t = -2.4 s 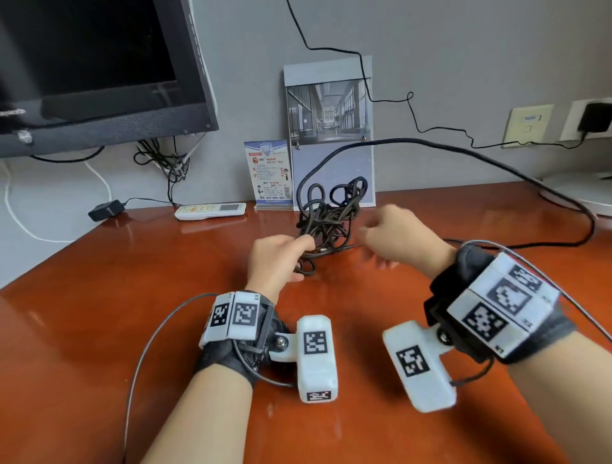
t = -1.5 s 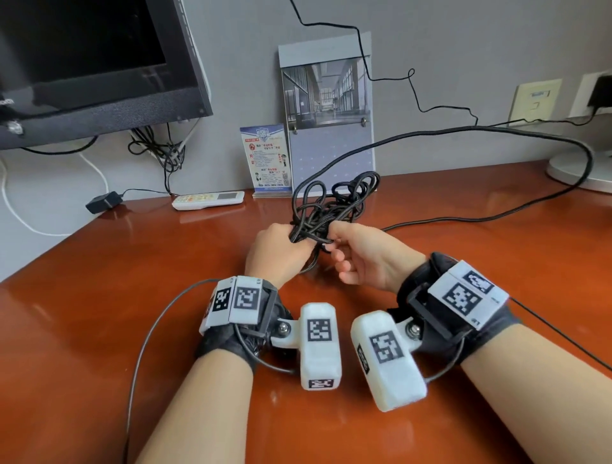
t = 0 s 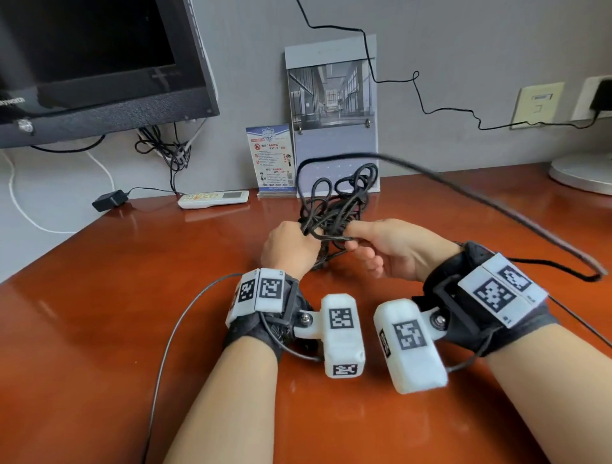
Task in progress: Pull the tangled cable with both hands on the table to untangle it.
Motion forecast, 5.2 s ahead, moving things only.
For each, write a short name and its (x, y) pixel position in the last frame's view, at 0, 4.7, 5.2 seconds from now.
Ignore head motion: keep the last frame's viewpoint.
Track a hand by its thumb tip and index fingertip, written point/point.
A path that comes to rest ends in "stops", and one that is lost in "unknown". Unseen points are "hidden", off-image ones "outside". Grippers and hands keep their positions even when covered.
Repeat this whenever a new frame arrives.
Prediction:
right hand: (340, 234)/(350, 244) (369, 222)/(370, 224) (411, 224)/(404, 213)

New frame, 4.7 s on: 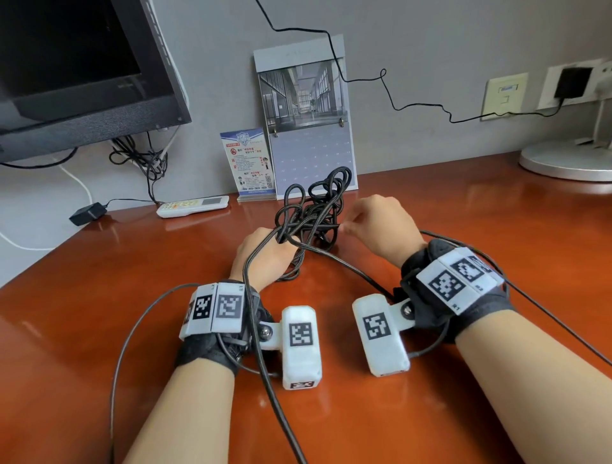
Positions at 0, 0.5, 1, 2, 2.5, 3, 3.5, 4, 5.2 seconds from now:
tangled black cable: (311, 218) (308, 218) (311, 217) (306, 219) (305, 216) (305, 215) (309, 213) (260, 215) (319, 224)
right hand: (341, 222)/(343, 223) (383, 221)/(377, 210) (383, 216)/(388, 216) (398, 210)/(403, 213) (328, 232)/(327, 234) (332, 230)/(331, 230) (335, 214)/(331, 220) (420, 218)/(415, 216) (361, 241)/(366, 240)

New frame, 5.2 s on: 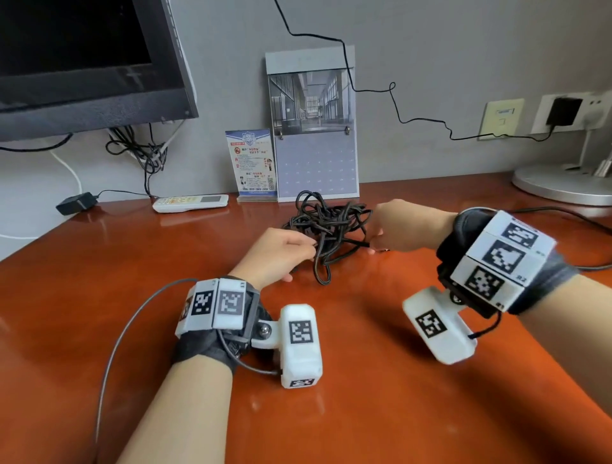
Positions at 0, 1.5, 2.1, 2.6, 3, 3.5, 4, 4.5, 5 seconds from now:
tangled black cable: (327, 228) (352, 231) (412, 238) (402, 243) (402, 243) (394, 245) (401, 246) (397, 243) (411, 230)
left hand: (314, 244)/(323, 237) (349, 230)/(348, 231) (422, 223)/(411, 230) (417, 220)/(409, 239) (426, 212)/(413, 228) (411, 220)/(403, 239) (414, 214)/(407, 237) (396, 207)/(388, 213) (427, 158)/(422, 164)
right hand: (368, 247)/(372, 247) (356, 236)/(365, 225) (419, 225)/(431, 226) (407, 231)/(420, 225) (411, 228)/(421, 227) (400, 225)/(413, 223) (407, 224)/(422, 222) (400, 223)/(406, 211) (424, 212)/(427, 206)

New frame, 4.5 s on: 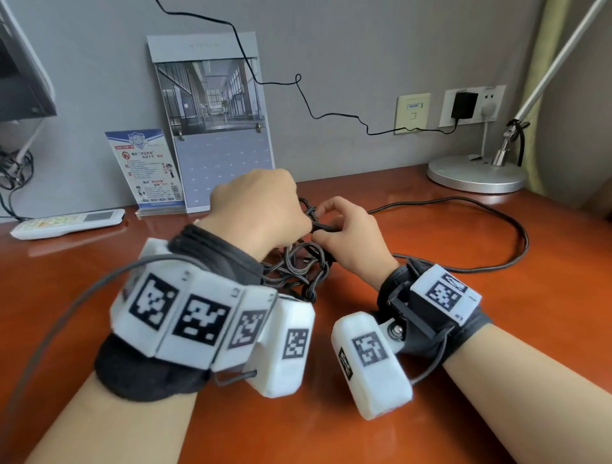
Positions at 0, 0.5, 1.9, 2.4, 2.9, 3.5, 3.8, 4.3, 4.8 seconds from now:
tangled black cable: (304, 256) (318, 240) (317, 238) (316, 241) (308, 238) (299, 234) (302, 233) (344, 218) (369, 212)
left hand: (294, 217)/(286, 225) (317, 160)/(315, 167) (290, 224)/(303, 219) (292, 221)/(306, 218) (184, 207)/(182, 204) (270, 198)/(290, 201) (259, 229)/(276, 221) (122, 209)/(145, 200) (64, 246)/(53, 251)
right hand: (310, 232)/(315, 217) (335, 216)/(339, 210) (331, 219)/(328, 214) (332, 222)/(329, 216) (340, 223)/(342, 216) (325, 217)/(322, 208) (327, 216)/(323, 207) (384, 206)/(383, 194) (407, 206)/(409, 194)

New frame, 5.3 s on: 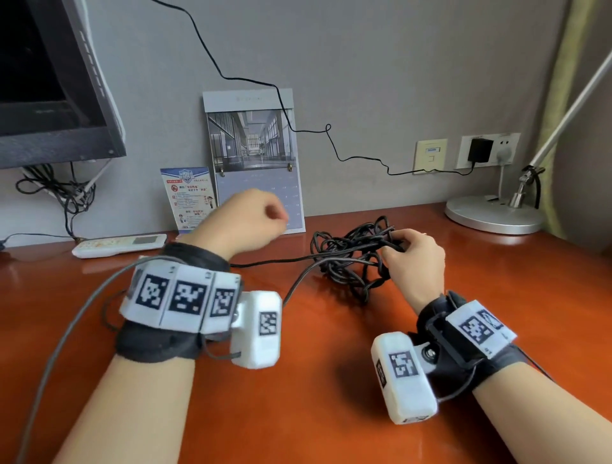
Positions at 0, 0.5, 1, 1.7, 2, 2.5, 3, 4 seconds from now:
tangled black cable: (352, 255) (340, 263) (340, 263) (343, 267) (345, 264) (352, 261) (317, 252) (322, 274)
left hand: (286, 221)/(295, 223) (321, 255)/(323, 266) (303, 248)/(311, 259) (278, 225)/(286, 230) (221, 217)/(225, 218) (333, 243)/(334, 250) (280, 220)/(292, 230) (311, 261)/(335, 258)
right hand: (387, 245)/(384, 235) (361, 251)/(356, 238) (366, 252)/(369, 228) (380, 254)/(379, 251) (383, 251)/(384, 246) (376, 243)/(381, 235) (358, 244)/(356, 232) (337, 274)/(338, 279)

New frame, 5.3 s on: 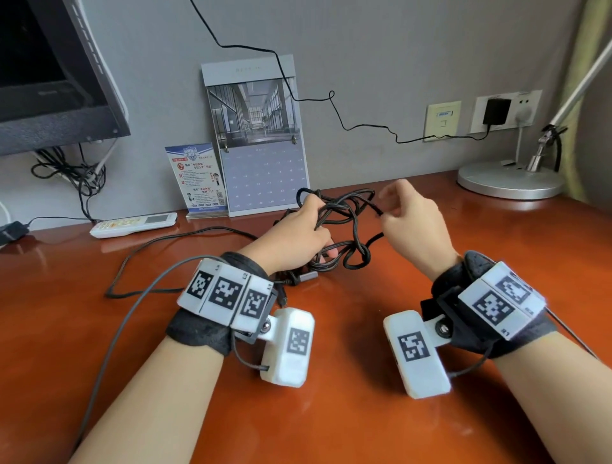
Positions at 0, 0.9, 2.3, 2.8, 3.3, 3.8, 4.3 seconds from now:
tangled black cable: (335, 230) (338, 235) (329, 251) (334, 254) (329, 250) (331, 249) (333, 256)
left hand: (329, 229)/(331, 212) (327, 232)/(327, 226) (333, 259)/(325, 235) (339, 251)/(328, 253) (325, 250)/(318, 238) (334, 253)/(321, 229) (329, 246)/(314, 243)
right hand: (389, 211)/(378, 198) (377, 204)/(361, 181) (348, 239)/(328, 219) (354, 231)/(345, 217) (427, 205)/(422, 168) (367, 222)/(368, 215) (368, 229)/(338, 196)

